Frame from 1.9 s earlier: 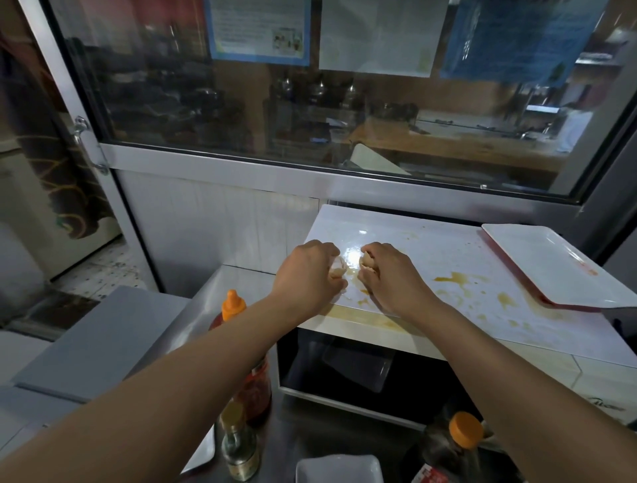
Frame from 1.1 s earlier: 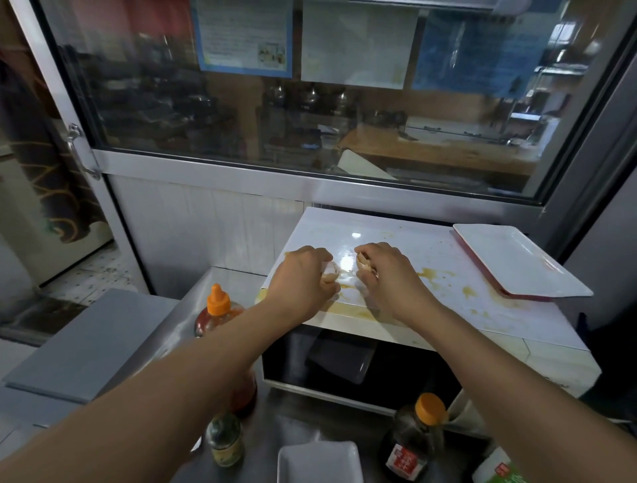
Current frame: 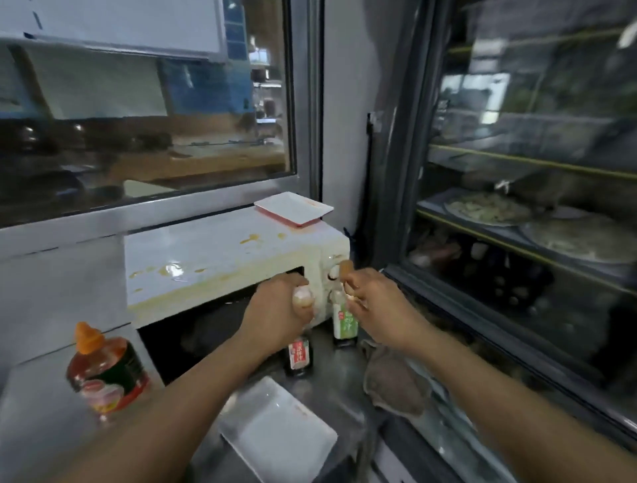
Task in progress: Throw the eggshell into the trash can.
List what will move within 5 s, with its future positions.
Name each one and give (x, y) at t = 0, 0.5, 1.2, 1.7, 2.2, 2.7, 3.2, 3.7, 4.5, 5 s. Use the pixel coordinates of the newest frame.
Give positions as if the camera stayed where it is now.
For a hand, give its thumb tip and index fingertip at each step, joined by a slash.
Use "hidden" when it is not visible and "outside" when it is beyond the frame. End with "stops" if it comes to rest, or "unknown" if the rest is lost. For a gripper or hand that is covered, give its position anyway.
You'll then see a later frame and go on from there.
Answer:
cracked eggshell: (303, 296) (504, 417) hidden hidden hidden hidden hidden hidden hidden hidden
stacked eggshell pieces: (349, 292) (585, 467) hidden hidden hidden hidden hidden hidden hidden hidden
left hand: (312, 305)/(309, 285) (521, 443)/(515, 407) unknown
right hand: (350, 296)/(345, 283) (577, 470)/(576, 458) unknown

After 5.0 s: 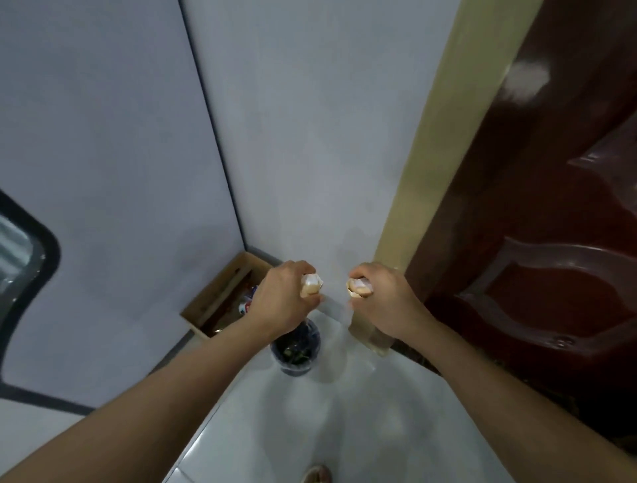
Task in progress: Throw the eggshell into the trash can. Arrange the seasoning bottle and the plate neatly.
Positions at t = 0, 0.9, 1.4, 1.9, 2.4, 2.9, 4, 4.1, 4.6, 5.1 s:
cracked eggshell: (312, 285) (296, 284) (291, 324) (292, 341) (291, 347) (296, 355) (296, 355) (296, 355) hidden hidden
stacked eggshell pieces: (359, 288) (321, 268) (310, 308) (300, 333) (300, 343) (303, 341) (303, 341) (303, 341) hidden hidden
left hand: (321, 294)/(316, 276) (308, 281)/(291, 273) (301, 322)/(288, 317) (299, 341)/(289, 336) (293, 346)/(285, 339) (292, 338)/(281, 328) (191, 315)/(159, 305) (158, 336)/(122, 326) outside unknown
right hand: (352, 299)/(352, 279) (321, 277)/(311, 265) (309, 314)/(302, 305) (301, 339)/(294, 330) (299, 346)/(291, 333) (308, 333)/(297, 319) (252, 300)/(213, 282) (228, 316)/(181, 294) outside unknown

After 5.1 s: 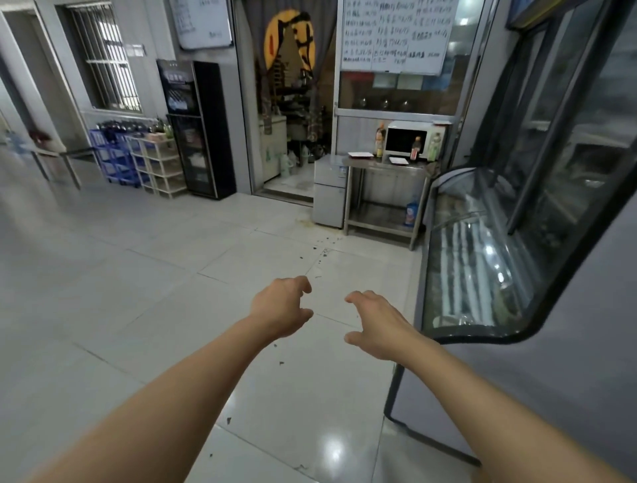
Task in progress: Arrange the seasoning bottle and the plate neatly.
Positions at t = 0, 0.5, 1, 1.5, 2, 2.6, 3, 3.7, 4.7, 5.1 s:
left hand: (309, 304)/(309, 283) (301, 224)/(300, 212) (310, 182)/(311, 174) (335, 163)/(336, 157) (359, 147)/(360, 142) (371, 137)/(372, 134) (379, 135)/(380, 132) (400, 137)/(400, 134) (412, 151)/(413, 146) (413, 152)/(414, 148)
right hand: (343, 331)/(345, 292) (324, 234)/(326, 212) (324, 189)/(330, 173) (344, 168)/(351, 156) (368, 147)/(373, 139) (379, 138)/(385, 131) (390, 136)/(396, 130) (411, 136)/(417, 131) (429, 149)/(443, 146) (431, 148)/(441, 146)

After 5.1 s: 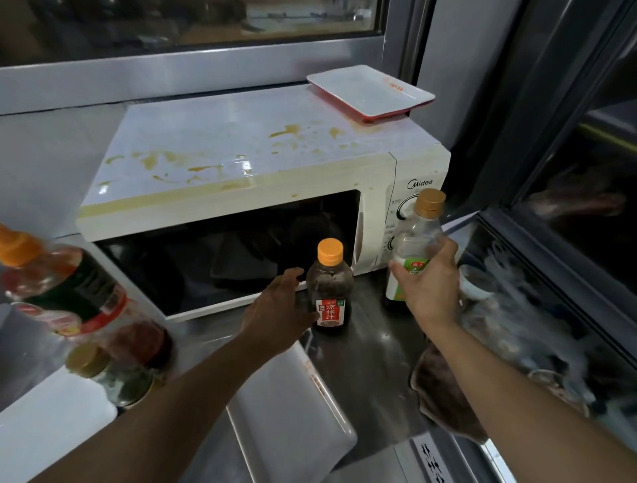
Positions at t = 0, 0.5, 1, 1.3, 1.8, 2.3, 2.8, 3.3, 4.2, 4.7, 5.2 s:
dark sauce bottle with orange cap and red label: (329, 287) (330, 288) (313, 298) (263, 302) outside hidden hidden outside outside (31, 201) (36, 199)
tall clear bottle with green label: (413, 249) (411, 254) (401, 261) (364, 277) (56, 438) hidden outside outside (27, 183) (83, 183) (105, 187)
left hand: (317, 313)/(303, 268) (332, 304)/(324, 270) (317, 316)/(304, 279) (274, 322)/(249, 275) outside unknown
right hand: (392, 259)/(435, 239) (387, 269)/(430, 237) (375, 278)/(427, 237) (334, 292)/(396, 234) (55, 442)/(152, 300) unknown

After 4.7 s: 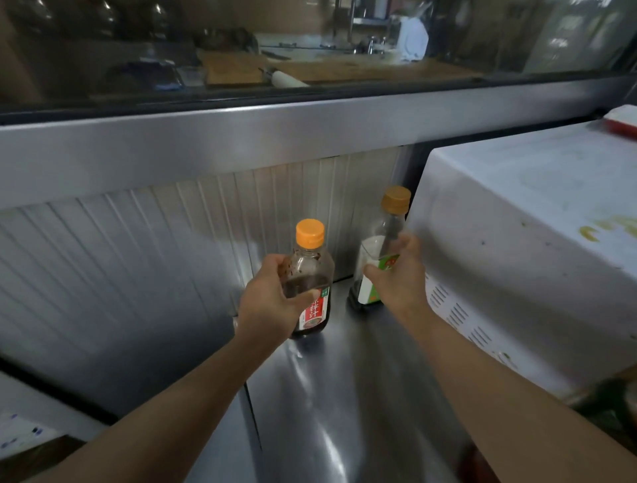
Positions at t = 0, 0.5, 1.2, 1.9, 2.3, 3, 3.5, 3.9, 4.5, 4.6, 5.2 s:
dark sauce bottle with orange cap and red label: (308, 280) (311, 276) (319, 266) (341, 257) (340, 255) (347, 250) (347, 255) stops
tall clear bottle with green label: (379, 251) (382, 251) (385, 231) stops
large ketchup squeeze bottle with orange nozzle: (602, 413) (602, 413) (602, 413) (602, 413) (602, 413) (602, 413) (602, 413) (602, 413) (602, 413) (602, 413) (598, 451)
left hand: (316, 292)/(295, 263) (319, 285)/(298, 257) (324, 276)/(308, 250) (348, 268)/(329, 244) (339, 292)/(317, 274) (345, 287)/(324, 272) (322, 319)/(305, 280) (336, 379)/(326, 313) outside/(542, 415) outside/(567, 420) outside/(558, 405)
right hand: (367, 266)/(391, 240) (362, 297)/(406, 271) (362, 276)/(389, 270) (378, 321)/(406, 289) (372, 331)/(401, 295) (369, 349)/(388, 308) (359, 374)/(383, 317) (382, 441)/(425, 353) outside outside outside

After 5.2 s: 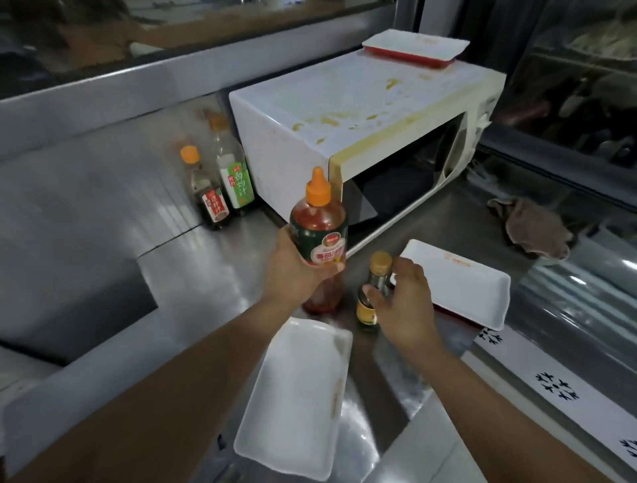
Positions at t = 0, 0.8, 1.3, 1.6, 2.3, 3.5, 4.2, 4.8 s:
large ketchup squeeze bottle with orange nozzle: (320, 244) (253, 226) (97, 234) (58, 235) (65, 217) (116, 197) (129, 198) (130, 195)
small glass bottle with yellow label: (373, 293) (344, 273) (219, 241) (181, 227) (165, 207) (162, 202) (176, 205) (176, 202)
left hand: (343, 266)/(303, 229) (281, 238)/(230, 212) (132, 242)/(73, 223) (95, 240)/(37, 225) (101, 225)/(55, 210) (149, 203)/(108, 192) (169, 249)/(135, 234) (170, 251)/(137, 234)
right hand: (367, 287)/(386, 266) (338, 256)/(353, 251) (215, 221)/(232, 220) (175, 208)/(189, 202) (162, 193)/(174, 190) (196, 236)/(202, 210) (187, 230)/(201, 225) (193, 242)/(203, 223)

